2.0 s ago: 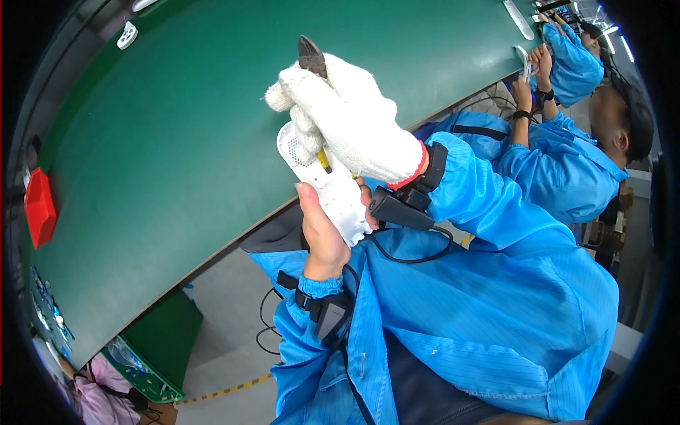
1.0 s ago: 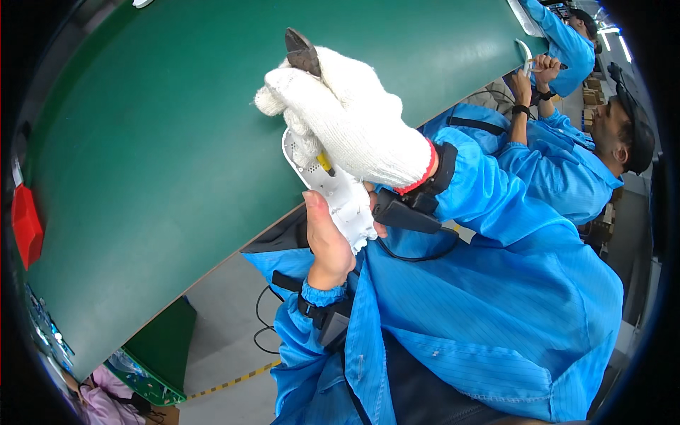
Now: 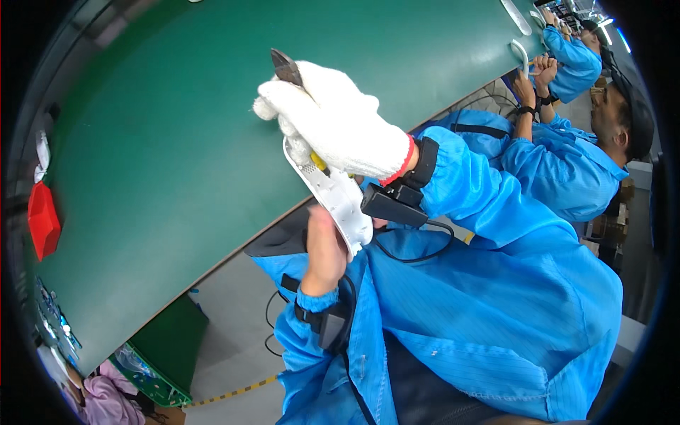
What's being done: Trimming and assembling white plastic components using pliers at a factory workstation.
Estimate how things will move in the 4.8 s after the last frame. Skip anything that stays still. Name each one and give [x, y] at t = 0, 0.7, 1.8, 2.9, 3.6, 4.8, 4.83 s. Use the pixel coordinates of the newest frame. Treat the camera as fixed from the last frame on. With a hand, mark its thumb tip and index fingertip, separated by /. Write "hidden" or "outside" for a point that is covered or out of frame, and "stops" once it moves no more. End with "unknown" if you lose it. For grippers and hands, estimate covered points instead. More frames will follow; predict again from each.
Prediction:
yellow-handled cutting pliers: [290, 75] [310, 95] [316, 79] [315, 83] [322, 86] [427, 69] [429, 66]
curved white plastic shell: [330, 191] [312, 169] [313, 164] [314, 169] [315, 169] [367, 139] [367, 137]
left hand: [300, 200]/[342, 177] [336, 196]/[351, 190] [341, 193]/[350, 180] [339, 195]/[355, 192] [340, 194]/[353, 187] [350, 191]/[358, 129] [346, 189]/[356, 128]
right hand: [268, 95]/[274, 116] [289, 112]/[289, 133] [297, 99]/[298, 103] [298, 101]/[297, 112] [305, 105]/[306, 102] [400, 75]/[366, 55] [404, 73]/[370, 52]

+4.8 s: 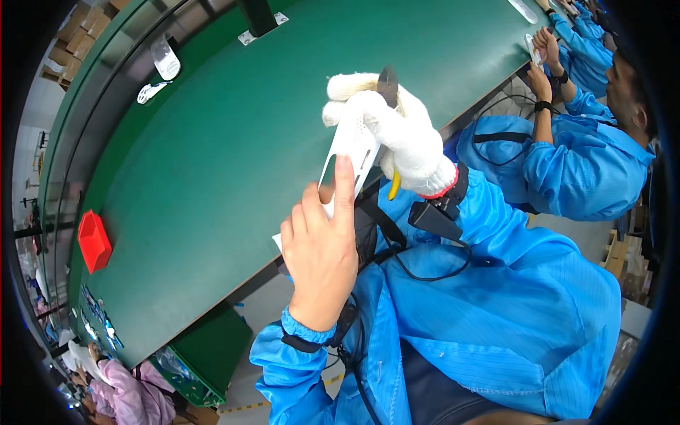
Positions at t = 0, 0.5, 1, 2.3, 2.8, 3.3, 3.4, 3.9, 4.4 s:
yellow-handled cutting pliers: [388, 92] [356, 48] [348, 45] [341, 47] [290, 75] [241, 126] [246, 136] [263, 154] [275, 158]
curved white plastic shell: [342, 170] [273, 134] [146, 120] [171, 85] [171, 85] [171, 85] [171, 85] [171, 85] hidden
curved white plastic shell: [165, 60] [165, 60] [165, 60] [231, 216] [285, 206] [290, 216] [298, 222] [319, 232] [326, 237]
left hand: [339, 215]/[333, 163] [248, 161]/[253, 134] [130, 137]/[128, 122] [197, 170]/[206, 167] [255, 155]/[244, 142] [329, 243]/[325, 231] [334, 241]/[331, 223] [297, 231]/[336, 200] [307, 235]/[332, 200]
right hand: [359, 109]/[334, 93] [341, 48]/[327, 58] [330, 44]/[322, 56] [329, 48]/[314, 56] [270, 91]/[261, 110] [227, 145]/[233, 154] [233, 155]/[240, 165] [248, 173]/[254, 184] [244, 189]/[249, 193]

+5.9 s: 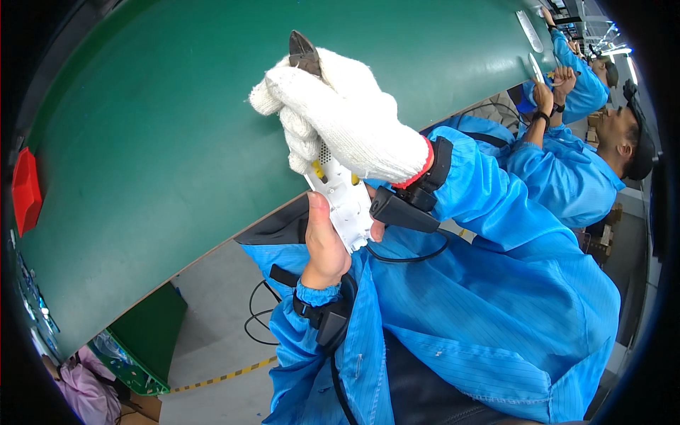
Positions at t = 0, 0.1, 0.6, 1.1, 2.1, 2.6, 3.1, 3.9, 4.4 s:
yellow-handled cutting pliers: [306, 62] [305, 66] [317, 78] [323, 64] [327, 33] [359, 58] [344, 64] [360, 62] [349, 56]
curved white plastic shell: [341, 194] [341, 196] [343, 202] [334, 191] [328, 170] [314, 147] [317, 149] stops
left hand: [304, 190]/[360, 176] [303, 192]/[359, 178] [305, 195]/[349, 170] [306, 193]/[357, 176] [349, 213]/[357, 198] [337, 177]/[354, 172] [346, 183]/[361, 179] [344, 183]/[362, 179] [339, 182]/[358, 176]
right hand: [278, 75]/[273, 110] [278, 82]/[273, 114] [286, 96]/[282, 116] [298, 79]/[291, 105] [302, 49]/[294, 66] [328, 70]/[314, 83] [318, 77]/[313, 86] [331, 73]/[319, 83] [329, 68]/[312, 93]

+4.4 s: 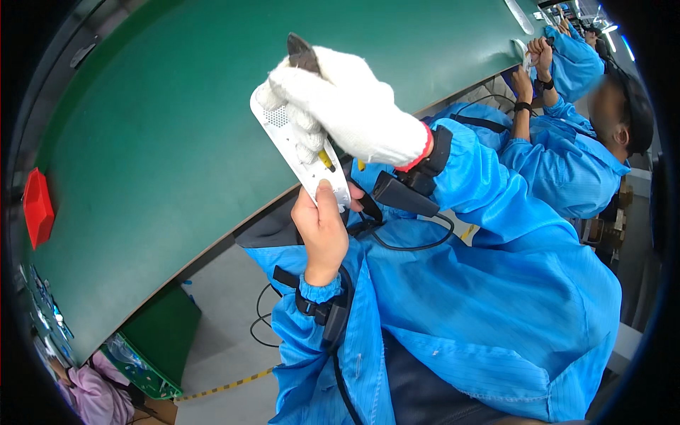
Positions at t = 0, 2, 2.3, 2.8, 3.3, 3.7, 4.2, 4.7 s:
yellow-handled cutting pliers: [304, 61] [360, 25] [372, 35] [398, 54] [383, 20] [289, 56] [286, 49] [289, 33]
curved white plastic shell: [301, 151] [314, 135] [331, 138] [332, 150] [308, 164] [318, 177] [323, 168] [325, 167]
left hand: [321, 180]/[341, 173] [331, 185]/[326, 170] [320, 205]/[291, 144] [306, 211]/[318, 151] [314, 194]/[326, 193] [320, 190]/[339, 194] [324, 177]/[343, 181] [326, 182]/[344, 185]
right hand: [284, 76]/[277, 100] [328, 40]/[322, 37] [343, 56]/[313, 43] [368, 72]/[343, 47] [343, 29]/[316, 44] [257, 69]/[252, 83] [253, 62]/[256, 76] [250, 50]/[251, 66]

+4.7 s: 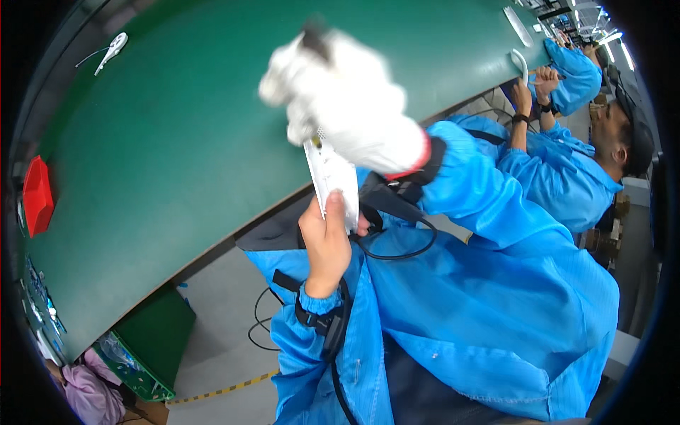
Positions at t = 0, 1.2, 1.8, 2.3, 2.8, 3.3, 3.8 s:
yellow-handled cutting pliers: [317, 45] [430, 63] [441, 50] [363, 7] [360, 7] [364, 8] outside
curved white plastic shell: [331, 176] [334, 151] [330, 135] [172, 52] [146, 22] outside outside
left hand: [335, 191]/[350, 195] [324, 199]/[347, 139] [313, 179]/[317, 126] [133, 65]/[140, 51] [124, 49]/[125, 25] unknown
right hand: [278, 59]/[274, 73] [422, 90]/[367, 51] [431, 56]/[384, 32] [347, 4]/[329, 12] [347, 3]/[327, 13] [349, 7]/[331, 13] outside

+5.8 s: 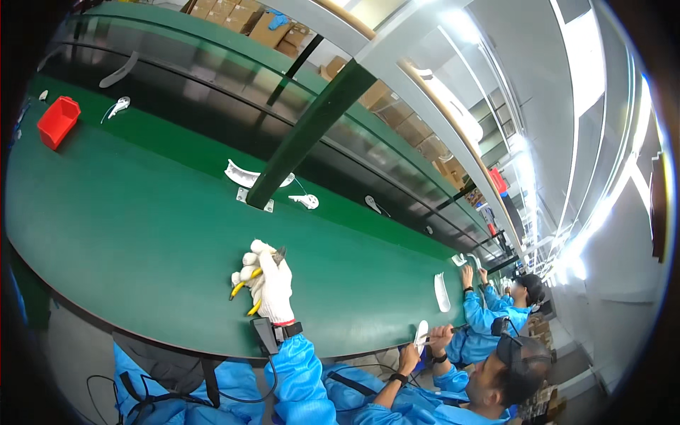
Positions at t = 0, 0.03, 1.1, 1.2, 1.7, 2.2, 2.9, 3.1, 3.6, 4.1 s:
yellow-handled cutting pliers: [273, 260] [273, 262] [299, 269] [303, 269] [308, 273] [278, 254] [267, 241] stops
right hand: [266, 251]/[255, 245] [265, 252]/[254, 246] [295, 262]/[283, 257] [297, 262]/[285, 259] [301, 268]/[291, 263] [266, 247]/[261, 246] [258, 232]/[253, 235] stops

